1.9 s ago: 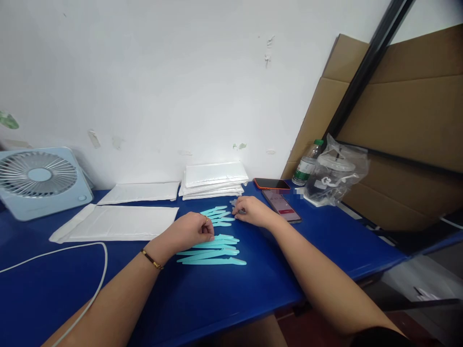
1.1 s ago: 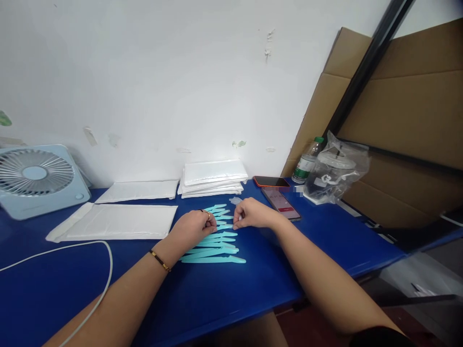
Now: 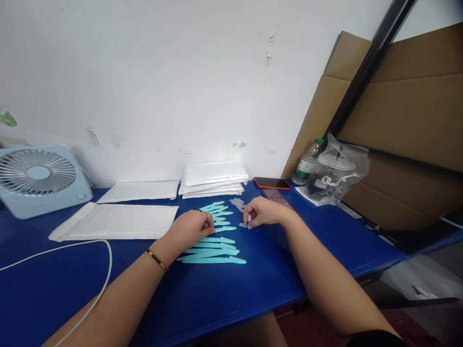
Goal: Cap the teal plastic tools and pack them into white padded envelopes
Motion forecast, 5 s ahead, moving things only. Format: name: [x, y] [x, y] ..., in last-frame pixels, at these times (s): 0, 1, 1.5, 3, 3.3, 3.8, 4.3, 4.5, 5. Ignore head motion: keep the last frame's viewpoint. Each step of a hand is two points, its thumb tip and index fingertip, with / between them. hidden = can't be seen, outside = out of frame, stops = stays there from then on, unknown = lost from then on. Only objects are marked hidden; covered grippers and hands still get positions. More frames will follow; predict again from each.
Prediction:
teal plastic tool: [209, 254] [209, 254] [209, 254] [209, 254] [209, 254] [209, 254] [209, 254] [209, 254] [216, 247]
teal plastic tool: hidden hidden [211, 245] [211, 245] [215, 247] [219, 238] [218, 236] stops
small clear plastic cap: hidden hidden hidden hidden [235, 203] [238, 232] [236, 233] [230, 233] hidden
left hand: [215, 229]/[211, 233] [213, 233]/[210, 236] [216, 231]/[211, 233] [217, 233]/[213, 232] [213, 250]/[211, 247] [218, 241]/[214, 240] [216, 240]/[212, 239] [217, 238]/[213, 237] [215, 249]/[212, 248]
right hand: [250, 231]/[245, 226] [246, 216]/[244, 215] [231, 235]/[230, 231] [238, 211]/[238, 212] [241, 204]/[238, 204] [246, 237]/[245, 232] [242, 239]/[241, 234] [236, 237]/[235, 233] [245, 201]/[242, 202]

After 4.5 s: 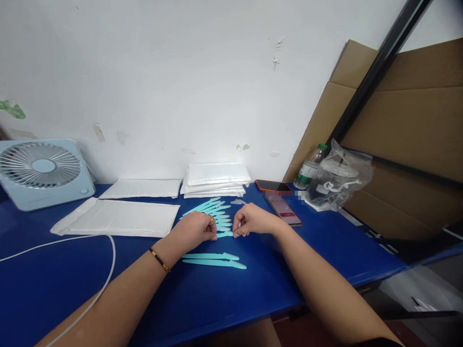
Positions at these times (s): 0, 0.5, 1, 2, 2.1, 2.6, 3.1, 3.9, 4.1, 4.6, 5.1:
bunch of teal plastic tools: hidden hidden hidden hidden hidden [207, 228] [207, 228] [207, 228] [207, 228] [219, 223] [218, 229]
teal plastic tool: [215, 262] [215, 262] [215, 262] [215, 262] [215, 262] [221, 262] [211, 216] [212, 217] [213, 218] hidden hidden
teal plastic tool: [211, 256] [217, 247] [217, 238] [220, 236] [220, 236] [219, 235] hidden hidden hidden hidden hidden
small clear plastic cap: hidden [235, 206] [235, 206] [235, 206] [235, 206] [236, 207] [240, 194] [227, 212] [225, 215] hidden hidden
small clear plastic cap: hidden [243, 202] [243, 234] [234, 235] [234, 235] hidden hidden hidden hidden hidden hidden
left hand: [217, 238]/[213, 238] [216, 250]/[212, 248] [215, 239]/[212, 240] [218, 238]/[216, 240] [218, 238]/[215, 239] [220, 260]/[217, 260] [218, 217]/[213, 218] [215, 217]/[212, 217] [216, 220]/[212, 211] [215, 235]/[214, 211] [212, 236]/[212, 230]
right hand: [236, 238]/[236, 234] [246, 203]/[244, 203] [252, 234]/[249, 234] [242, 238]/[240, 238] [240, 233]/[241, 233] [242, 210]/[238, 209] [242, 193]/[241, 185] [228, 209]/[233, 207] [227, 215]/[231, 213] [227, 231]/[225, 209] [229, 234]/[221, 227]

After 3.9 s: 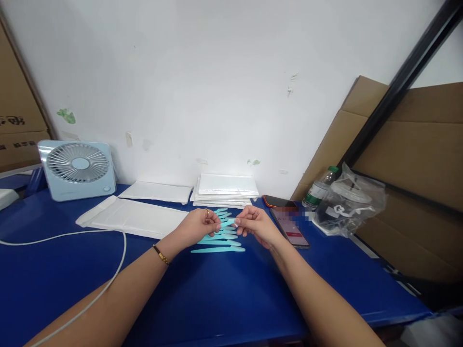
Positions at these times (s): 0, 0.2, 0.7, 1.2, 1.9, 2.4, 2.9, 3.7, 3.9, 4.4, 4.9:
white padded envelope: [133, 217] [133, 217] [133, 217] [133, 217] [133, 217] [133, 217] [133, 217] [129, 216] [138, 211] [197, 250] [199, 228]
bunch of teal plastic tools: [219, 239] [219, 239] [230, 232] [229, 238] [233, 248] [234, 245] [233, 235] [258, 223] [269, 219] [263, 210] [262, 216]
left hand: [224, 226]/[220, 227] [223, 231]/[220, 220] [221, 246]/[221, 222] [217, 246]/[218, 240] [228, 241]/[230, 235] [216, 233]/[217, 234] [198, 211]/[213, 177] [186, 229]/[178, 211] [172, 232]/[178, 226] [172, 242]/[186, 229] [198, 241]/[207, 210]
right hand: [237, 221]/[241, 219] [235, 226]/[239, 225] [234, 242]/[232, 220] [235, 247]/[227, 238] [233, 267]/[225, 261] [232, 247]/[226, 240] [213, 248]/[216, 250] [233, 224]/[236, 227] [240, 218]/[242, 221] [247, 218]/[248, 218] [260, 219]/[255, 216]

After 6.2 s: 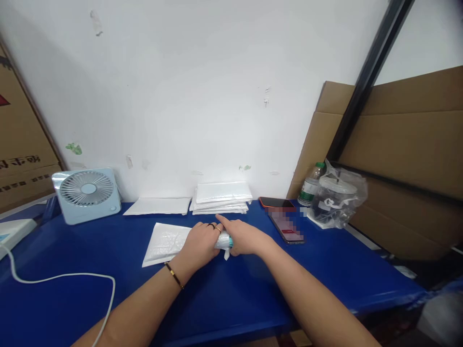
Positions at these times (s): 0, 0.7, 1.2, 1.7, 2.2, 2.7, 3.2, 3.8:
white padded envelope: [184, 243] [177, 247] [180, 246] [192, 248] [194, 249] [193, 247] [199, 258] [205, 290]
bunch of teal plastic tools: [229, 242] [227, 236] [226, 250] [229, 255] hidden hidden hidden hidden
left hand: [216, 246]/[221, 232] [216, 248]/[223, 228] [218, 258]/[229, 233] [178, 266]/[181, 223] [170, 266]/[176, 230] [172, 271]/[182, 231] [177, 252]/[189, 229] [199, 316]/[195, 330]
right hand: [235, 254]/[218, 215] [227, 208]/[220, 207] [229, 235]/[226, 226] [244, 271]/[233, 247] [228, 249]/[225, 241] [235, 256]/[228, 252] [242, 268]/[227, 267] [237, 318]/[229, 305]

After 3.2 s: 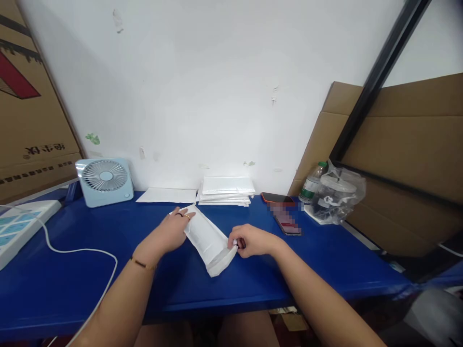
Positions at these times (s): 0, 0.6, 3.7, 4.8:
white padded envelope: [206, 239] [213, 259] [230, 177] [230, 177]
white padded envelope: [168, 196] [168, 196] [163, 219] [200, 213]
left hand: [185, 234]/[196, 216] [206, 284]/[202, 295] [191, 221]/[190, 221] [205, 216]/[218, 210]
right hand: [243, 251]/[230, 249] [238, 287]/[232, 277] [258, 236]/[249, 226] [246, 248]/[236, 204]

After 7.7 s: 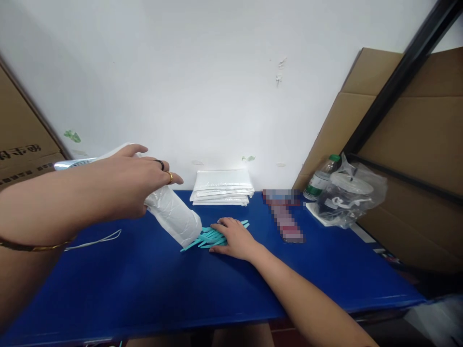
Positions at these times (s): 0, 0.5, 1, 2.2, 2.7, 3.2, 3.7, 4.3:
white padded envelope: [159, 200] [131, 186] hidden [138, 203] stops
bunch of teal plastic tools: [213, 237] [203, 242] [215, 244] stops
teal plastic tool: hidden hidden hidden [209, 229] [218, 221] stops
left hand: [158, 200]/[174, 185] [125, 187]/[139, 156] unknown
right hand: [212, 253]/[211, 225] [213, 251]/[211, 228] [243, 216]/[241, 207] [229, 224]/[225, 219] [235, 222]/[236, 219] [222, 226]/[223, 220] [228, 218]/[228, 216] [230, 218]/[230, 217]

